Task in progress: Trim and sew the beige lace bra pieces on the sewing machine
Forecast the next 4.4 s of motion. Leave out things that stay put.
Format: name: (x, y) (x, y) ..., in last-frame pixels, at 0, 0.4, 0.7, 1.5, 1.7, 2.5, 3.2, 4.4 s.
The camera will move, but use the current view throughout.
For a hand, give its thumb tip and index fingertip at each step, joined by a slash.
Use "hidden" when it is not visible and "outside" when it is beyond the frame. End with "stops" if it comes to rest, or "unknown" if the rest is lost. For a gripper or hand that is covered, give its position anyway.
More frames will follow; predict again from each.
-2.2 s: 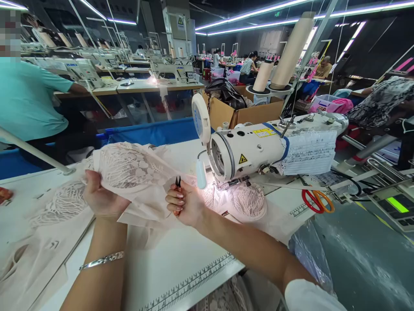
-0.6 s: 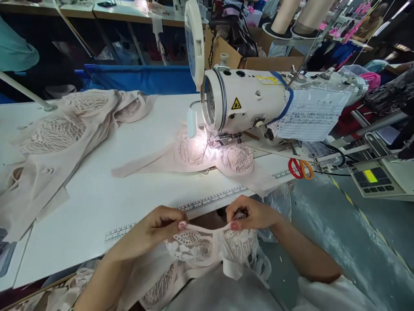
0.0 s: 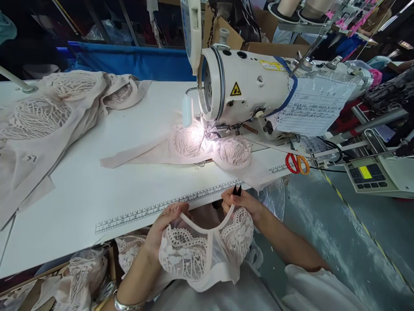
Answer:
beige lace bra piece: (208, 249) (209, 249) (224, 249) (219, 228) (217, 229) (228, 252) (215, 219) (228, 225)
orange thread snips with black blades: (237, 194) (240, 202) (263, 227) (239, 220) (250, 219) (281, 229) (261, 198) (264, 207)
left hand: (182, 207)/(175, 219) (190, 204)/(181, 216) (213, 193)/(204, 196) (212, 217)/(210, 218) (203, 212)/(199, 214) (200, 222)/(193, 227) (191, 205)/(187, 209) (232, 211)/(228, 225)
right hand: (232, 197)/(237, 205) (239, 212)/(235, 216) (253, 248)/(260, 250) (231, 213)/(227, 220) (234, 226)/(237, 228) (271, 249)/(265, 248) (245, 193)/(249, 191) (245, 214)/(248, 207)

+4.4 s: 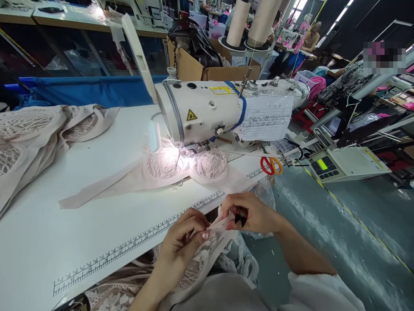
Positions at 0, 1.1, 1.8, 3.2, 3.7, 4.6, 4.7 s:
beige lace bra piece: (208, 244) (216, 238) (216, 239) (187, 255) (189, 223) stops
orange thread snips with black blades: (239, 217) (242, 199) (219, 210) (210, 236) (204, 159) (203, 166) (202, 166)
left hand: (208, 229)/(207, 244) (220, 217)/(217, 230) (219, 218)/(220, 227) unknown
right hand: (223, 228)/(226, 220) (229, 197)/(230, 212) (216, 215)/(217, 207) (209, 239)/(210, 236) (202, 160)/(200, 156) (207, 160)/(191, 162) (206, 161)/(189, 162)

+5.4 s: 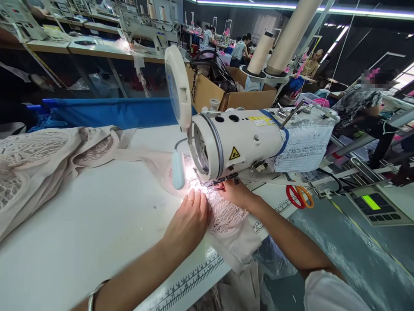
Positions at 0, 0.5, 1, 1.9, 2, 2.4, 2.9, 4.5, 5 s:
beige lace bra piece: (208, 199) (205, 200) (199, 198) (193, 201) (192, 202) (189, 201) (186, 193) (176, 181) (167, 172)
orange thread snips with black blades: (219, 187) (218, 198) (217, 199) (221, 203) (220, 204) (225, 205) (223, 205) (223, 204) (222, 201)
left hand: (207, 211)/(205, 194) (194, 207)/(204, 192) (187, 197)/(201, 192) (199, 198)/(204, 201) (199, 197)/(202, 200) (198, 202)/(202, 205) (197, 200)/(205, 199) (194, 202)/(205, 197) (191, 193)/(200, 193)
right hand: (219, 189)/(216, 186) (223, 192)/(206, 191) (218, 194)/(205, 191) (220, 192)/(207, 197) (220, 193)/(207, 198) (218, 197)/(209, 204) (223, 196)/(207, 199) (222, 196)/(212, 201) (224, 195)/(209, 197)

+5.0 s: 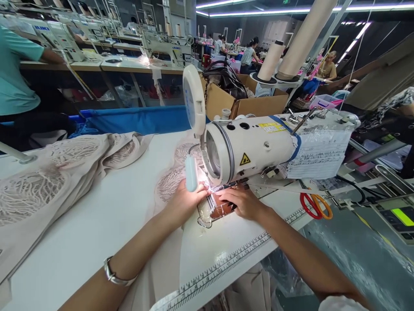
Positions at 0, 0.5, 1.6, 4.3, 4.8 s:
beige lace bra piece: (236, 295) (236, 295) (197, 296) (209, 249) (230, 231)
beige lace bra piece: (180, 175) (171, 173) (177, 162) stops
orange thread snips with black blades: (232, 206) (233, 207) hidden (223, 251) (225, 199)
left hand: (201, 196)/(210, 197) (169, 183)/(166, 172) (125, 258)/(137, 229) unknown
right hand: (234, 200)/(218, 201) (238, 202)/(223, 208) outside (222, 258)/(225, 262) (227, 199)/(222, 196)

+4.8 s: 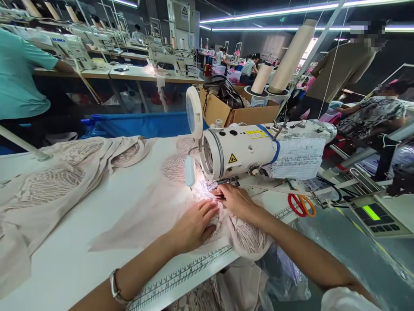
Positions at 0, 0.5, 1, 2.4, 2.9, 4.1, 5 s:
beige lace bra piece: (223, 226) (225, 237) (225, 236) (226, 236) (227, 235) (227, 236) (221, 230)
orange thread snips with black blades: (220, 197) (218, 195) (217, 196) (213, 205) (213, 207) (218, 203) (229, 219)
left hand: (212, 224)/(221, 211) (212, 210)/(217, 201) (217, 216)/(213, 199) (214, 213)/(213, 202) (213, 214)/(214, 198) (208, 218)/(216, 207) (211, 219)/(217, 212)
right hand: (221, 197)/(217, 194) (214, 195)/(215, 196) (216, 197)/(215, 196) (214, 197)/(211, 199) (215, 201)/(210, 197) (221, 199)/(213, 196) (225, 215)/(228, 217)

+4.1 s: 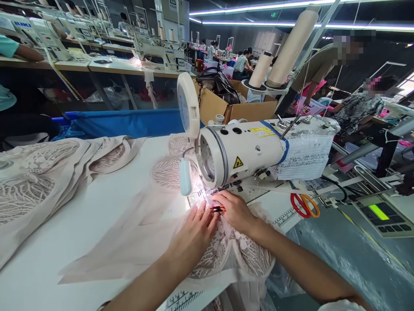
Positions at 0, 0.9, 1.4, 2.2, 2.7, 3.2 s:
beige lace bra piece: (230, 246) (222, 239) (222, 231) (217, 224) (217, 219) (219, 217)
orange thread snips with black blades: (218, 209) (231, 227) (226, 212) (223, 207) (222, 204) (229, 204)
left hand: (208, 227)/(216, 213) (212, 228)/(217, 220) (216, 228)/(215, 216) (213, 222)/(211, 209) (211, 219)/(211, 205) (212, 220)/(211, 205)
right hand: (221, 204)/(212, 202) (227, 221)/(229, 224) (230, 211)/(213, 199) (224, 205)/(210, 199) (223, 200)/(210, 199) (226, 206)/(223, 197)

